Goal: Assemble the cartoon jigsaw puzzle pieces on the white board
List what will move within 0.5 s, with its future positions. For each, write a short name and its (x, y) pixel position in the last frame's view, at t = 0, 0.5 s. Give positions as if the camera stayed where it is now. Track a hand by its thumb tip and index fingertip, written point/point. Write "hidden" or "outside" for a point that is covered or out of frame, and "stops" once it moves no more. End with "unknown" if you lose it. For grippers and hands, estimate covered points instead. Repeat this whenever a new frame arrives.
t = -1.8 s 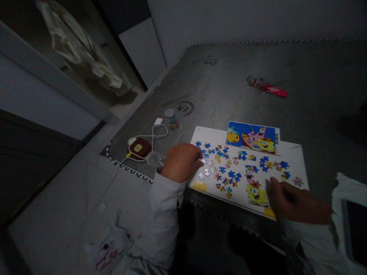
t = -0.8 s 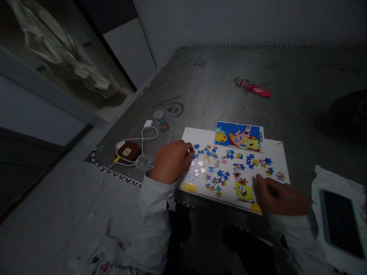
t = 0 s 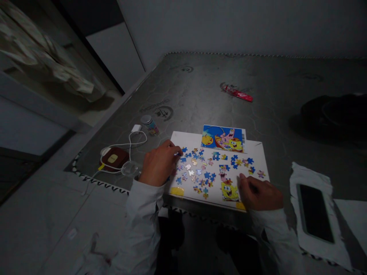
left hand: (177, 157)/(181, 155) (180, 161)/(189, 157)

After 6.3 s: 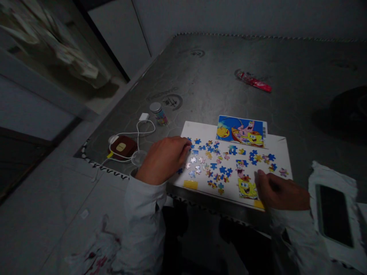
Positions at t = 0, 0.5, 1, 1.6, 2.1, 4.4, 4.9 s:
left hand: (187, 148)/(189, 148) (187, 150)/(191, 147) (183, 148)/(189, 142) (183, 152)/(189, 150) (183, 153)/(186, 155) (179, 161)/(182, 160) (174, 151)/(181, 149)

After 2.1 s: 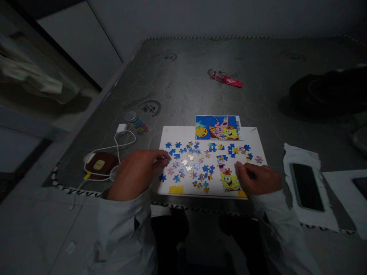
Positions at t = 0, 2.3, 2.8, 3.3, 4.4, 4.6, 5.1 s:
left hand: (164, 160)/(168, 161) (160, 169)/(164, 167) (153, 160)/(162, 156) (160, 165)/(163, 164) (157, 173)/(161, 171) (158, 174)/(160, 171) (165, 164)/(162, 162)

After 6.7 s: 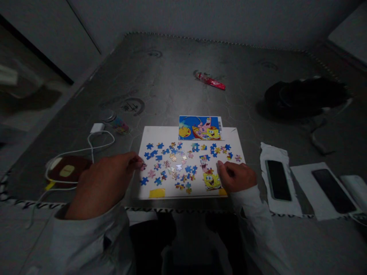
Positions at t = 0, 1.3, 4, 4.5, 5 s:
pink jigsaw piece: (238, 157) (238, 157) hidden hidden (225, 169)
left hand: (136, 161)/(140, 167) (172, 172)/(171, 171) (144, 163)/(144, 161) (145, 164)/(144, 161) (160, 168)/(160, 167)

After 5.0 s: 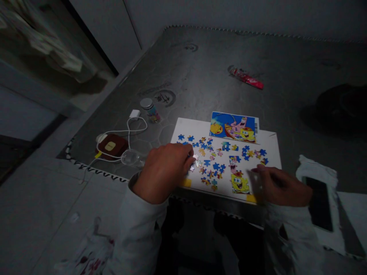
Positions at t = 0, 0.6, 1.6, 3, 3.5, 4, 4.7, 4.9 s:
pink jigsaw piece: (256, 175) (248, 170) (247, 168) hidden hidden hidden hidden hidden
left hand: (191, 159)/(189, 158) (207, 164)/(205, 163) (203, 162)/(203, 160) (180, 149)/(182, 146) (174, 155)/(174, 152) stops
right hand: (255, 166)/(253, 169) (252, 164)/(246, 174) (250, 164)/(248, 174) stops

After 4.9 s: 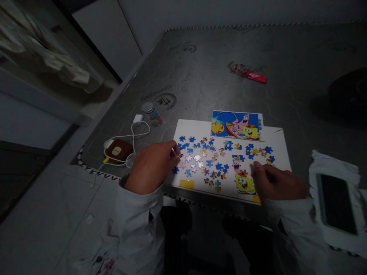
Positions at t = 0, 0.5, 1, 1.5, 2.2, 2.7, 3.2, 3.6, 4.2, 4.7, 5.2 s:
blue and yellow jigsaw piece: (270, 160) (270, 160) (270, 160) (270, 160) (270, 160) (270, 160) (270, 160) (270, 160) (273, 166) hidden hidden
left hand: (176, 157)/(177, 156) (177, 156)/(178, 153) (176, 156)/(176, 155) (186, 160)/(186, 157) (212, 174)/(212, 173) (212, 168)/(210, 173) (207, 172)/(209, 173) (207, 170)/(210, 173) stops
right hand: (254, 164)/(255, 174) (255, 164)/(255, 174) (255, 164)/(256, 176) (254, 164)/(256, 174) (254, 165)/(256, 178) (253, 164)/(254, 176) (253, 164)/(255, 178) (271, 162)/(261, 174) (286, 162)/(275, 164) (270, 162)/(268, 157) (268, 162)/(265, 157)

